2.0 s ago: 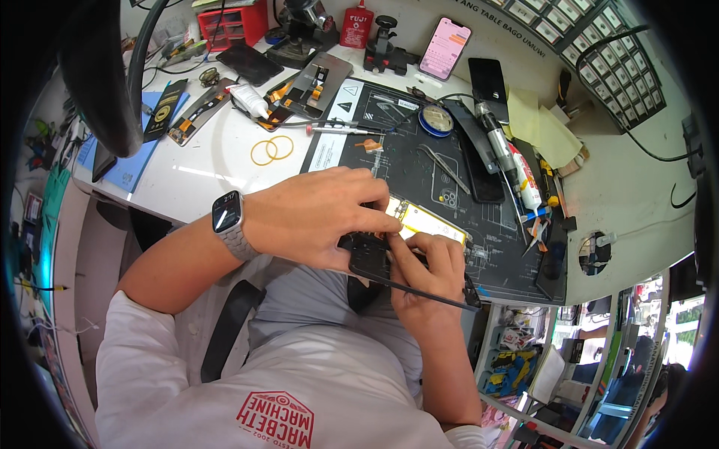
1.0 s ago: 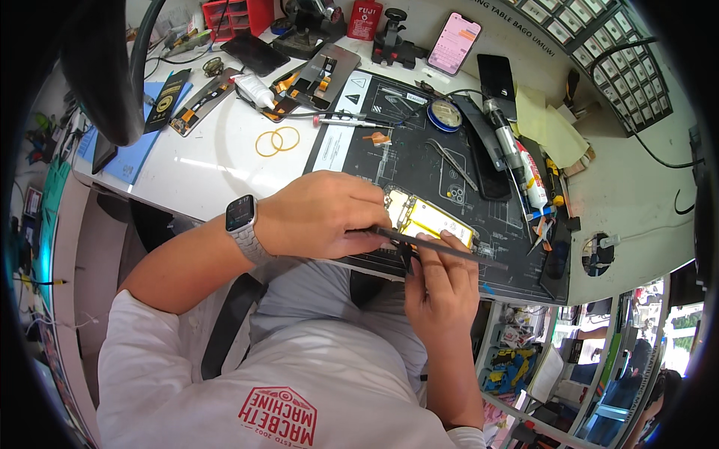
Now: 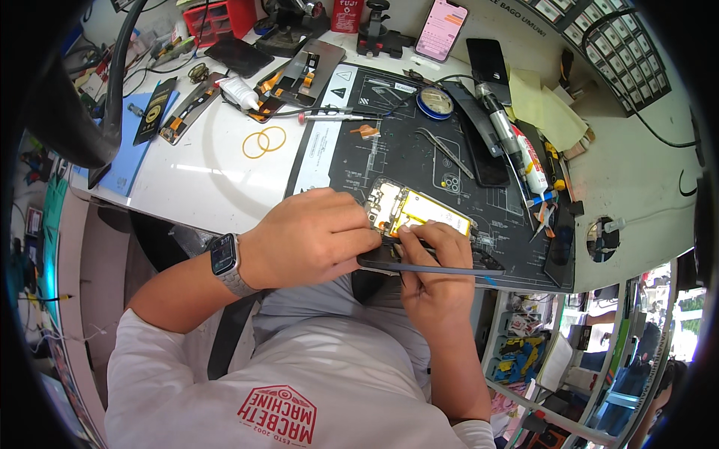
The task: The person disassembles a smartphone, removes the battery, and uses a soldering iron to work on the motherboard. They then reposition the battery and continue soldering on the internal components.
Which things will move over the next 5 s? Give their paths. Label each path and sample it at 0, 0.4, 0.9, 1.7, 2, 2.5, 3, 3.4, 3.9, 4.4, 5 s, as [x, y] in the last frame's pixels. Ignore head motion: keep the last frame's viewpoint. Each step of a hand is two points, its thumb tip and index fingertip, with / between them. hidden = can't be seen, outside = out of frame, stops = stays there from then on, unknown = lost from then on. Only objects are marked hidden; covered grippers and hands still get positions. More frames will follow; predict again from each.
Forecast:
opened smartphone with exposed battery: [421, 212] [421, 212] [423, 210] [424, 212] [417, 215] [416, 219] [421, 219] [422, 219] [418, 226] [429, 240] [449, 215]
black phone housing frame: [429, 267] [423, 254] [427, 253] [418, 229] [411, 212] [412, 217] [417, 217] [420, 219] [416, 226] [429, 238] [451, 210]
left hand: [355, 261]/[369, 245] [355, 269]/[369, 238] [358, 257]/[385, 217] [364, 252]/[402, 197] [358, 235]/[407, 166] [359, 230]/[398, 179] [362, 227]/[395, 184] [360, 231]/[392, 195] [360, 249]/[383, 209] [376, 245]/[403, 222] [403, 203]/[420, 186]
right hand: [404, 257]/[402, 231] [407, 256]/[396, 230] [407, 256]/[396, 231] [404, 252]/[399, 230] [403, 254]/[404, 232] [431, 269]/[434, 250] [435, 282]/[445, 244] [436, 284]/[448, 250] [440, 282]/[446, 257] [463, 259]/[472, 242] [476, 230]/[481, 211]

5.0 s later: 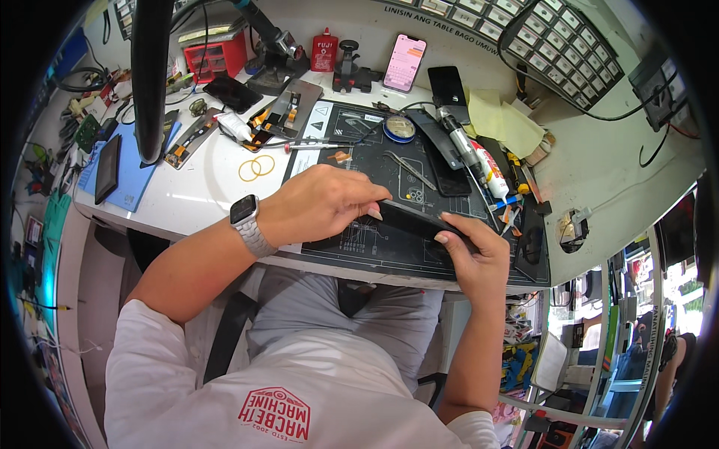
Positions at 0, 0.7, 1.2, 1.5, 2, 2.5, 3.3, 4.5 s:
opened smartphone with exposed battery: [416, 222] [424, 215] [429, 153] [406, 147] [389, 126] [381, 115] [400, 109] [393, 114]
black phone housing frame: [416, 217] [427, 208] [433, 142] [412, 128] [397, 101] [386, 109] [402, 99] [398, 101]
left hand: [373, 213]/[386, 198] [396, 205]/[408, 192] [420, 149]/[427, 137] [410, 122]/[417, 114] [393, 94]/[395, 82] [377, 106]/[382, 93] [370, 108]/[378, 95] [384, 111]/[390, 89]
right hand: [441, 233]/[443, 216] [441, 223]/[445, 203] [453, 165]/[453, 144] [432, 138]/[433, 125] [407, 108]/[414, 84] [389, 120]/[397, 95] [430, 111]/[432, 91] [418, 115]/[421, 94]

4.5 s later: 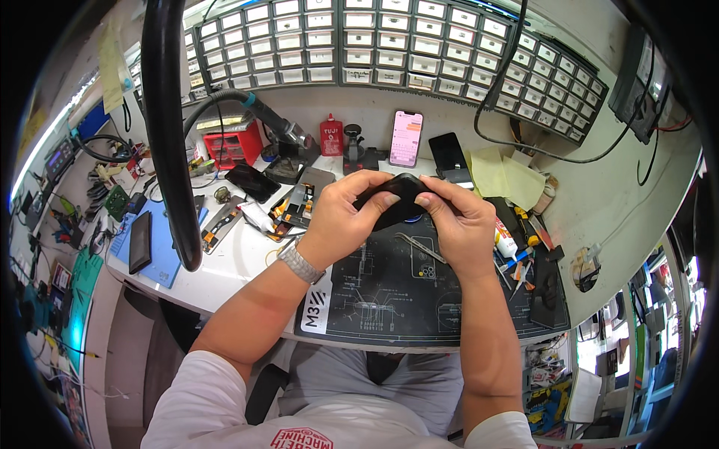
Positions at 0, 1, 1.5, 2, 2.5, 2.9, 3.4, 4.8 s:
opened smartphone with exposed battery: [399, 200] [390, 202] [385, 195] [377, 170] [366, 185] [392, 233] [397, 301] [395, 302]
black phone housing frame: [401, 189] [394, 196] [386, 191] [376, 170] [361, 179] [387, 230] [393, 300] [391, 302]
left hand: [390, 200]/[393, 177] [384, 184]/[384, 163] [373, 190]/[373, 175] [342, 157]/[373, 151] [374, 173]/[384, 167] [371, 171]/[383, 181] [386, 213]/[375, 211] [382, 236]/[386, 227]
right hand: [420, 199]/[420, 179] [395, 207]/[397, 186] [403, 211]/[404, 184] [408, 202]/[409, 180] [398, 207]/[392, 205] [432, 232]/[426, 234] [433, 291]/[437, 284] [523, 214]/[524, 212]

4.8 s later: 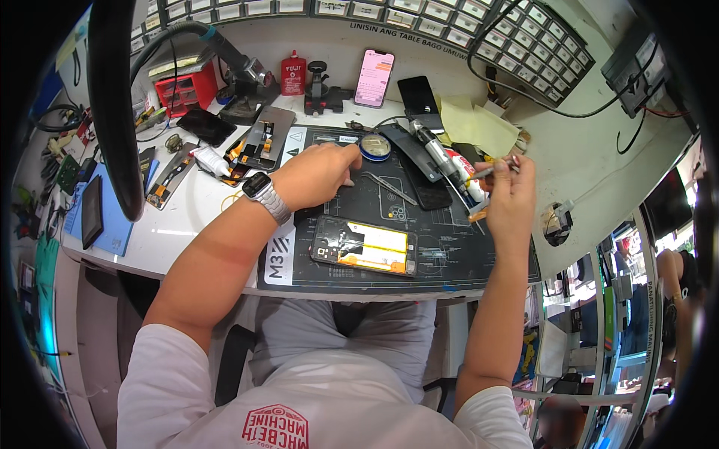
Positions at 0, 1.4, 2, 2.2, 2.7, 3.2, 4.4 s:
silver precision screwdriver: [492, 171] [382, 128] [381, 118] [368, 127] [369, 124] [371, 124] [379, 132]
left hand: [346, 176]/[350, 167] [295, 122]/[295, 121] [312, 136]/[323, 118] [326, 145]/[338, 122] [331, 141]/[338, 117] [334, 142]/[340, 119] [352, 165]/[362, 148]
right hand: [498, 161]/[499, 159] [391, 113]/[406, 111] [377, 115]/[391, 104] [370, 120]/[381, 98] [373, 120]/[382, 96] [374, 120]/[382, 99] [380, 141]/[382, 114]

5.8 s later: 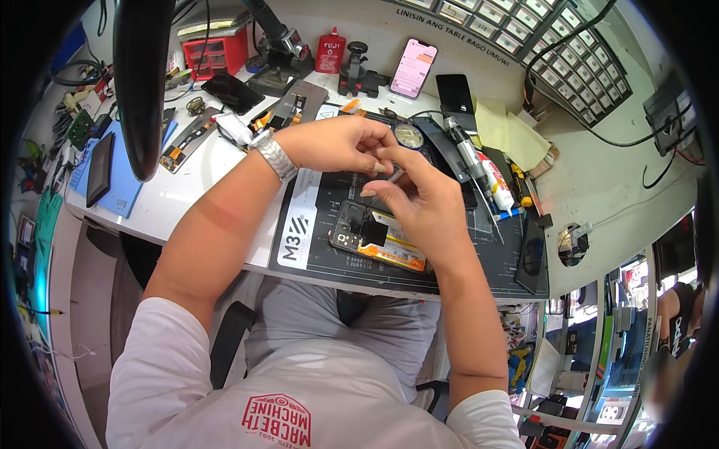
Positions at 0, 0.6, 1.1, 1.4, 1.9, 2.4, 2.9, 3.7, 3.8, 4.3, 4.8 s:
silver precision screwdriver: [395, 175] [395, 174] [390, 174] [387, 177] [441, 162] [440, 163] [449, 159] [415, 189] [420, 188] [418, 181] [410, 180]
left hand: [380, 170]/[393, 160] [382, 191]/[380, 180] [383, 164]/[380, 166] [389, 161]/[396, 156] [389, 181]/[404, 165] [397, 177]/[414, 158] [407, 172]/[419, 157] [375, 210]/[392, 198] [371, 212]/[388, 200] [364, 206]/[395, 185] [373, 204]/[389, 187]
right hand: [382, 186]/[378, 153] [372, 186]/[378, 142] [373, 185]/[381, 137] [371, 188]/[379, 140] [433, 159]/[459, 122] [433, 159]/[458, 121] [439, 156]/[467, 115] [404, 189]/[429, 141] [408, 184]/[435, 138] [401, 182]/[427, 133] [394, 183]/[416, 129]

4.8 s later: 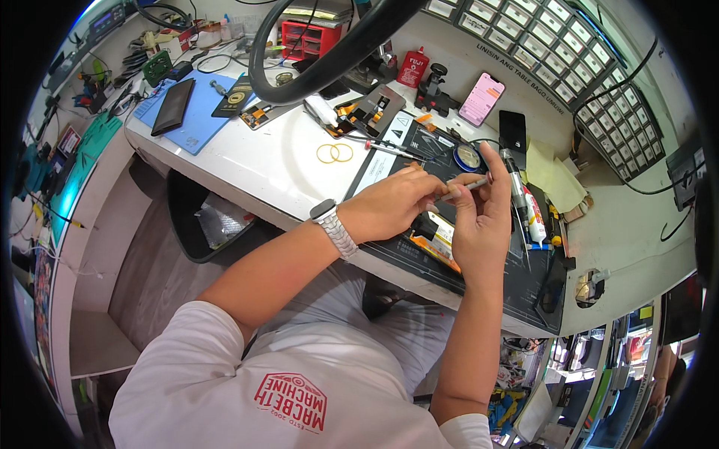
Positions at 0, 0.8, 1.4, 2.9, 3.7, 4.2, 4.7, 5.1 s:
silver precision screwdriver: [466, 187] [447, 190] [451, 193] [463, 204] [469, 202] [469, 197] [447, 189] [442, 189]
left hand: [427, 204]/[444, 193] [408, 204]/[427, 178] [412, 217]/[430, 181] [421, 219]/[435, 180] [424, 207]/[445, 175] [422, 206]/[446, 164] [412, 203]/[432, 162] [419, 232]/[433, 154]
right hand: [452, 187]/[479, 147] [438, 196]/[449, 156] [441, 196]/[454, 159] [450, 202]/[475, 172] [455, 199]/[484, 171] [454, 194]/[483, 161] [436, 194]/[453, 154] [422, 196]/[435, 156]

